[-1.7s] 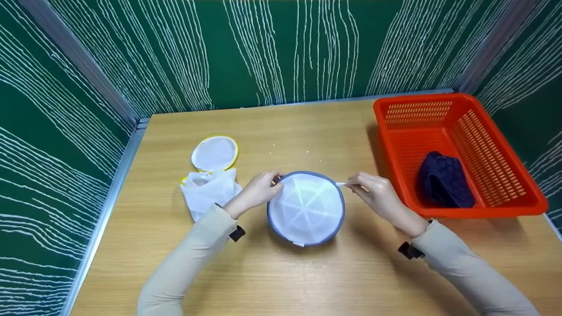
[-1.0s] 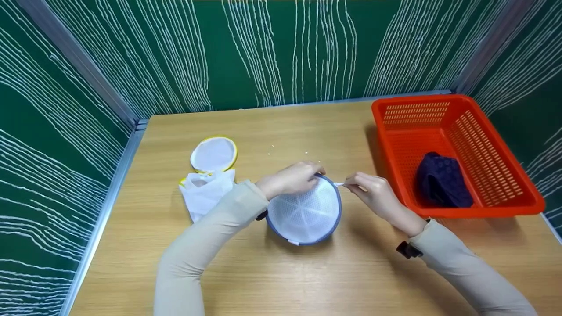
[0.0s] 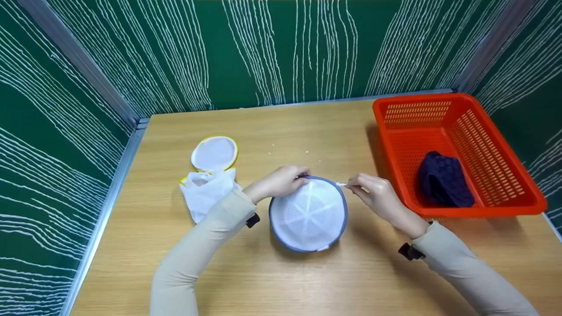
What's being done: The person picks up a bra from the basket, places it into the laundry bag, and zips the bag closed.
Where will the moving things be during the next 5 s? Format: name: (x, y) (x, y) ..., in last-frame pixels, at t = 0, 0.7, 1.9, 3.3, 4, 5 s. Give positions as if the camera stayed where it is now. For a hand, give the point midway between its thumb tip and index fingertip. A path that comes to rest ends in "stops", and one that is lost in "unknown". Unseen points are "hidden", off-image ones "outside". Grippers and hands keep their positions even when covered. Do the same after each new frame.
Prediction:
left hand: (321, 179) (294, 183) (307, 170) (307, 178) (290, 187) (282, 203)
right hand: (358, 186) (360, 188) (361, 191) (358, 192) (357, 188) (353, 198)

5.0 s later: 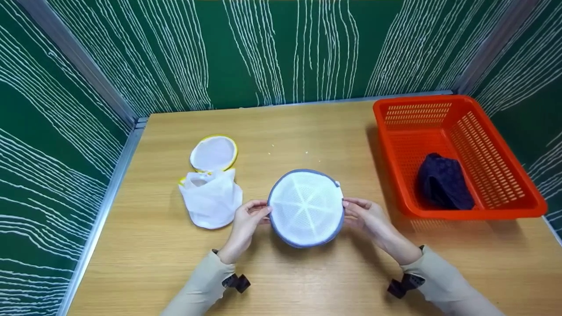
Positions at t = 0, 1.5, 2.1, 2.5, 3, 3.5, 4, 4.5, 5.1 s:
white mesh laundry bag with blue trim: (306, 209) (305, 140) (306, 130) (305, 131) (307, 130) stops
left hand: (281, 204) (285, 132) (289, 126) (288, 127) (287, 129) (282, 133) (269, 139) (246, 151) (211, 162)
right hand: (353, 200) (349, 125) (349, 116) (347, 119) (350, 121) (356, 118) (334, 119) (302, 136) (275, 157)

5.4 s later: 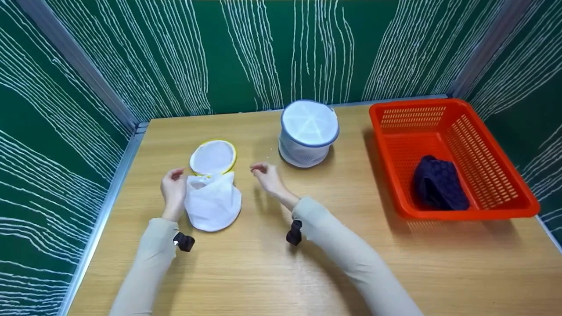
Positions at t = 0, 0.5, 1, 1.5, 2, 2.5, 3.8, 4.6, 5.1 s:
white mesh laundry bag with yellow trim: (212, 192) (212, 192) (211, 192) (218, 195) (225, 197) (234, 200) (273, 203) (301, 209) (305, 217)
left hand: (195, 172) (191, 181) (198, 188) (205, 189) (210, 187) (217, 187) (247, 194) (277, 201) (284, 202)
right hand: (262, 166) (248, 174) (242, 175) (254, 174) (263, 174) (272, 174) (324, 182) (355, 191) (359, 195)

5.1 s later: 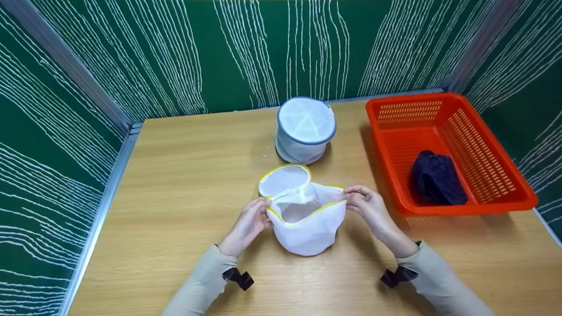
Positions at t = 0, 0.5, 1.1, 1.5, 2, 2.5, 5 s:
navy blue bra: (438, 179) (438, 179) (438, 179) (438, 179) (438, 179) (438, 179) (430, 167)
left hand: (283, 201) (285, 197) (286, 195) (291, 194) stops
right hand: (357, 192) (360, 195) (363, 197) (363, 193) (382, 186) (413, 150) (437, 151)

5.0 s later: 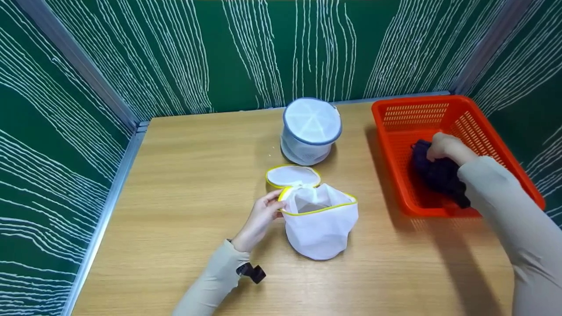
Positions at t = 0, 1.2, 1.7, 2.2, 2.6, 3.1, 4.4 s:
white mesh laundry bag with yellow trim: (318, 219) (317, 218) (317, 219) (318, 218) (318, 218) (318, 219) (319, 231)
navy blue bra: (436, 169) (433, 130) (418, 127) (384, 134) (361, 143) (341, 155) (326, 191)
right hand: (444, 153) (448, 125) (436, 126) (405, 136) (385, 141) (364, 151) (348, 184)

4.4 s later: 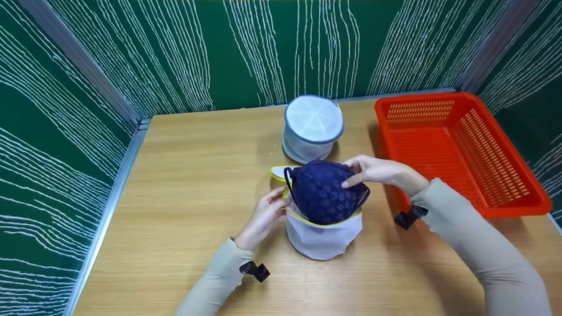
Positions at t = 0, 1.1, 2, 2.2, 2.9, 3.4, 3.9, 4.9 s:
white mesh laundry bag with yellow trim: (321, 231) (312, 230) (308, 223) stops
navy blue bra: (327, 191) (321, 211) (304, 207) (305, 207) (304, 209) (301, 206) (309, 214) (313, 214)
right hand: (349, 183) (344, 205) (326, 209) (324, 210) (324, 215) (324, 222) (323, 210) (357, 206)

